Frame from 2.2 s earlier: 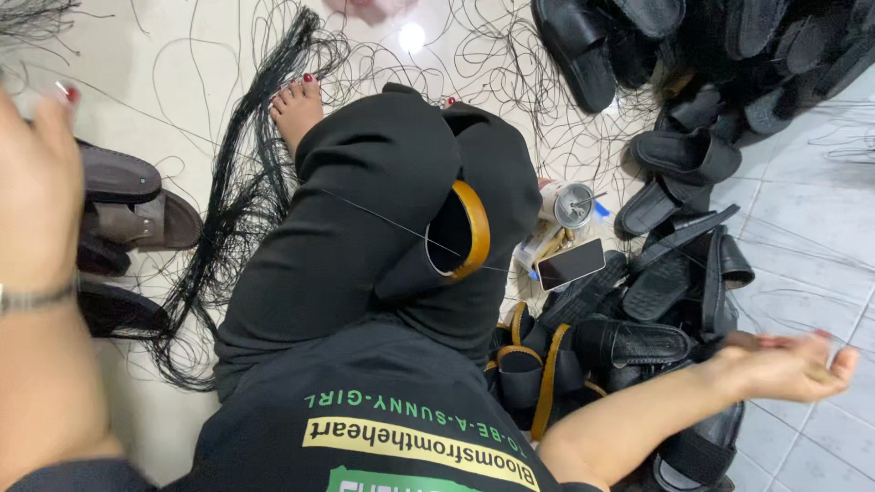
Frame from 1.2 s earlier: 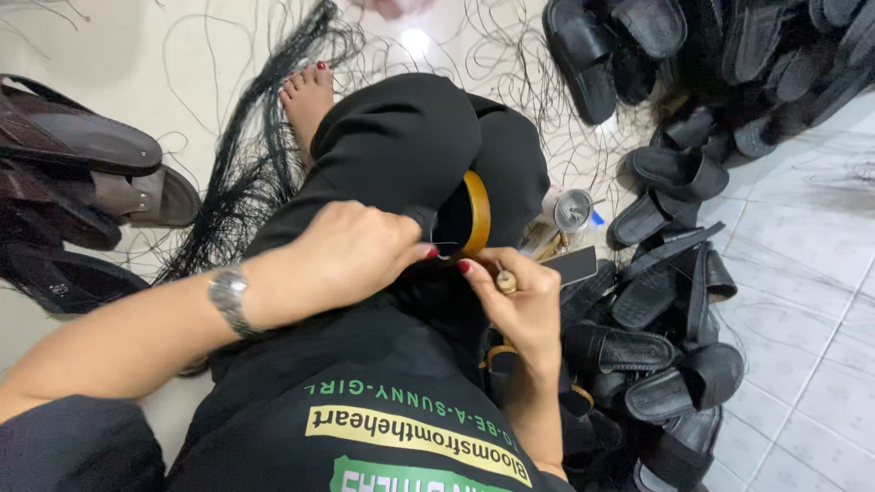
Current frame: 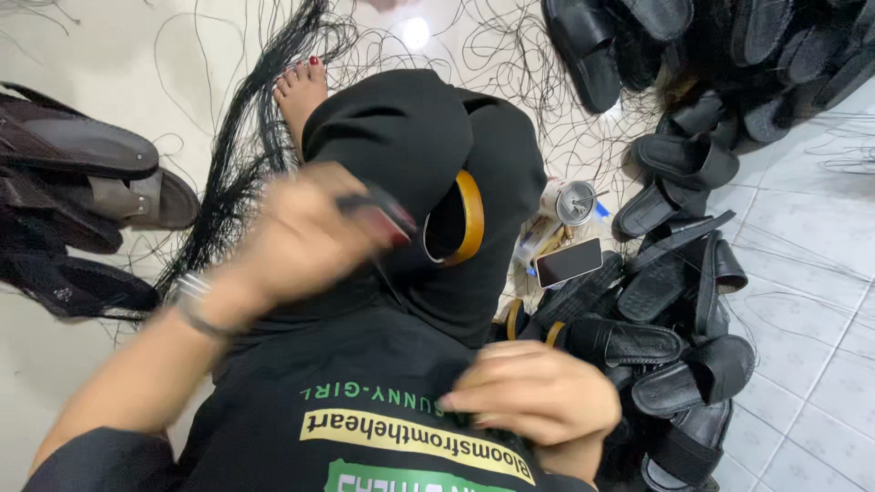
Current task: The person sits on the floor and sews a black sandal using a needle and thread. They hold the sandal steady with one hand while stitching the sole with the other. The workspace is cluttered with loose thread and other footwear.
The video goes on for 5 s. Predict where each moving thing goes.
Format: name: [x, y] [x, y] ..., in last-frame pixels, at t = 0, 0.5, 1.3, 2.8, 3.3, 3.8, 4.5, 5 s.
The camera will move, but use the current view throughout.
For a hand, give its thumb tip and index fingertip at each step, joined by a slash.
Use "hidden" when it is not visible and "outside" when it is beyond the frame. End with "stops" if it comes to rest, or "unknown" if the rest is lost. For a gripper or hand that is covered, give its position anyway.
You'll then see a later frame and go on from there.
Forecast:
black sandal with tan sole edge: [453, 223] [453, 223] [471, 235] [461, 224] [458, 221] [470, 220] [460, 221] [465, 227]
wooden-handled sewing awl: [508, 283] [515, 280] [504, 262] [516, 294] [510, 282] [511, 279] [474, 261] [549, 321]
black stitching thread: [394, 290] [412, 234] [443, 243] [405, 259] [379, 229] [388, 229] [444, 259] [494, 277]
left hand: [380, 212]/[380, 217] [409, 187]/[379, 146] [507, 223]/[470, 199] [444, 268]/[452, 254] [440, 276]/[436, 269] [428, 276]/[428, 276] [431, 254]/[433, 240] [450, 264]/[455, 243]
right hand: [483, 405]/[449, 384] [503, 287]/[481, 251] [512, 299]/[496, 246] [549, 338]/[524, 284] [513, 306]/[483, 256] [500, 294]/[484, 249] [483, 277]/[475, 256] [527, 324]/[524, 284]

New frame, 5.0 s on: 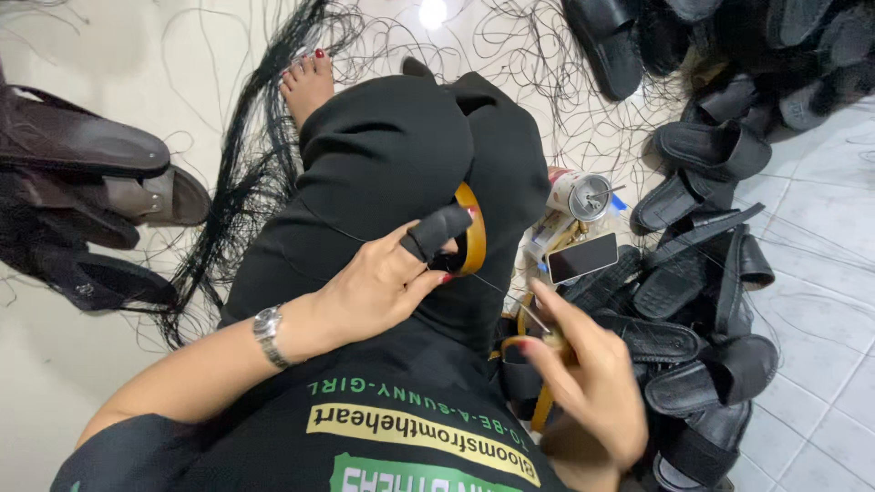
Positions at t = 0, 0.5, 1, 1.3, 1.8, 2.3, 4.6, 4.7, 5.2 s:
black sandal with tan sole edge: [465, 235] [466, 236] [478, 240] [459, 229] [452, 240] [462, 226] [455, 217] [455, 217] [458, 241]
wooden-handled sewing awl: [550, 335] [535, 325] [563, 305] [550, 302] [530, 298] [511, 293] [496, 286] [500, 288] [523, 295]
black stitching thread: [495, 287] [482, 287] [512, 285] [429, 281] [402, 242] [454, 266] [386, 212] [386, 220] [413, 250]
left hand: [448, 277]/[452, 255] [450, 276]/[461, 241] [467, 275]/[466, 257] [429, 309]/[409, 301] [297, 179]/[294, 152] [448, 239]/[414, 258] [114, 109]/[101, 85] [99, 130]/[36, 101] [476, 224]/[458, 197]
right hand: [527, 338]/[524, 296] [486, 311]/[492, 311] [516, 290]/[537, 316] [457, 310]/[443, 293] [732, 337]/[774, 329] [477, 264]/[478, 275] [506, 311]/[497, 272] [505, 296]/[485, 263] [515, 301]/[488, 255]

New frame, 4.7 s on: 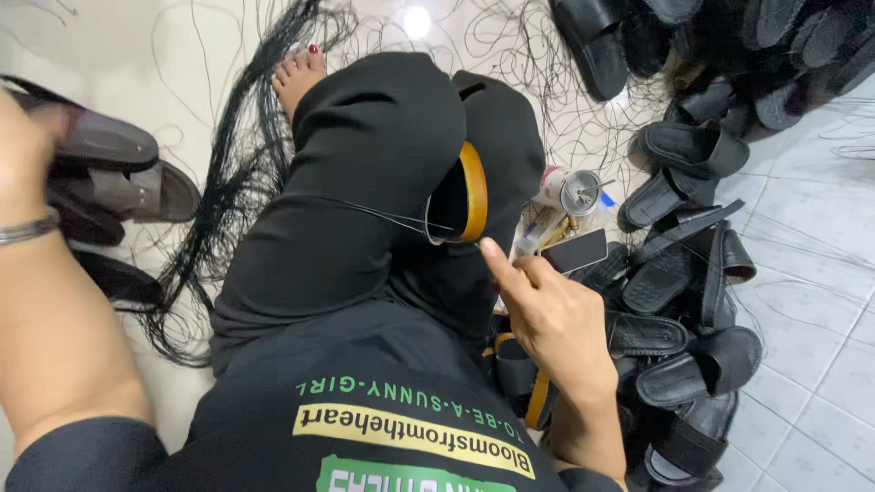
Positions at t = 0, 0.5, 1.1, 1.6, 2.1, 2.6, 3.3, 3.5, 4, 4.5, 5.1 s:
black sandal with tan sole edge: [458, 198] [463, 223] [474, 220] [473, 217] [469, 200] [469, 201] [464, 202] [462, 200] [463, 209] [469, 210] [471, 217]
wooden-handled sewing awl: [504, 268] [526, 276] [508, 255] [494, 238] [492, 250] [481, 244] [517, 273] [480, 247] [480, 256] [527, 301] [547, 289]
black stitching thread: [383, 215] [419, 231] [419, 231] [419, 231] [451, 240] [460, 243] [354, 222] [354, 225] [353, 219] [478, 272] [489, 274]
left hand: [93, 116]/[28, 84] [479, 207]/[462, 180] [505, 200]/[479, 173] [499, 205]/[478, 171] [445, 261]/[406, 260] [452, 248]/[456, 236] [445, 262]/[427, 268] [447, 261]/[438, 257] [444, 261]/[450, 250] [460, 250]/[463, 225] [462, 257]/[466, 222]
right hand: [508, 278]/[490, 244] [518, 283]/[492, 237] [513, 274]/[497, 232] [506, 270]/[496, 234] [494, 266]/[503, 246] [495, 271]/[492, 245] [514, 289]/[488, 242] [493, 273]/[490, 236] [492, 277]/[487, 255] [480, 295]/[489, 289] [519, 317]/[519, 314]

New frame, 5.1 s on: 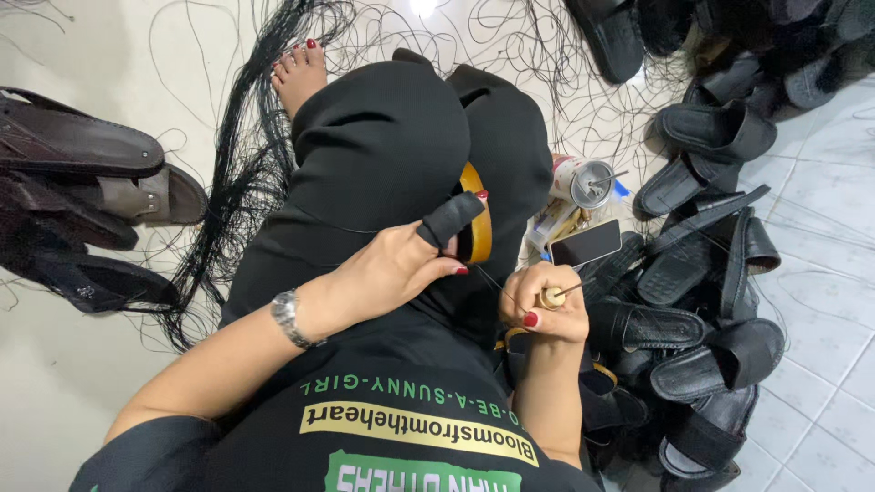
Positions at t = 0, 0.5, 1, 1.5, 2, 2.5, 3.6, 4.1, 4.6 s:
black sandal with tan sole edge: [472, 221] [454, 212] [466, 210] [469, 208] [460, 209] [474, 232] [461, 234] [454, 235] [464, 222]
wooden-handled sewing awl: [551, 297] [696, 329] [517, 293] [518, 338] [534, 274] [541, 285] [471, 290] [467, 275] [528, 335]
black stitching thread: [491, 280] [370, 199] [465, 264] [468, 286] [392, 213] hidden [434, 224] [357, 258] [492, 295]
left hand: [462, 264]/[466, 227] [158, 99]/[175, 120] [452, 249]/[411, 252] [453, 254]/[412, 260] [90, 113]/[47, 99] [478, 183]/[466, 192] [445, 286]/[429, 252] [431, 316]/[451, 291] [441, 276]/[450, 253]
right hand: [521, 326]/[522, 321] [746, 341]/[758, 334] [477, 277]/[483, 263] [462, 319]/[457, 310] [521, 285]/[495, 247] [528, 300]/[505, 245] [480, 323]/[477, 290] [484, 305]/[480, 283] [532, 358]/[523, 313]

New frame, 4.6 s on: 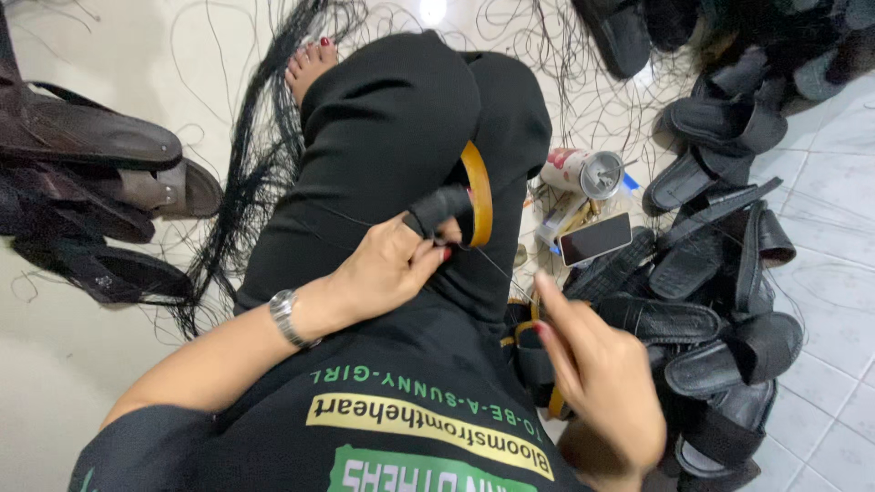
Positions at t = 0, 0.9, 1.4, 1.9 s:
black sandal with tan sole edge: [468, 200] [459, 202] [461, 190] [466, 179]
wooden-handled sewing awl: [535, 309] [528, 252] [525, 221] [518, 266]
black stitching thread: [498, 268] [418, 228] [378, 211] [335, 235]
left hand: [446, 254]/[454, 229] [356, 210]/[337, 216] [462, 268]/[425, 255] [435, 296]/[420, 285]
right hand: [539, 332]/[529, 287] [530, 286]/[528, 276] [522, 206]/[531, 171] [472, 251]/[480, 238]

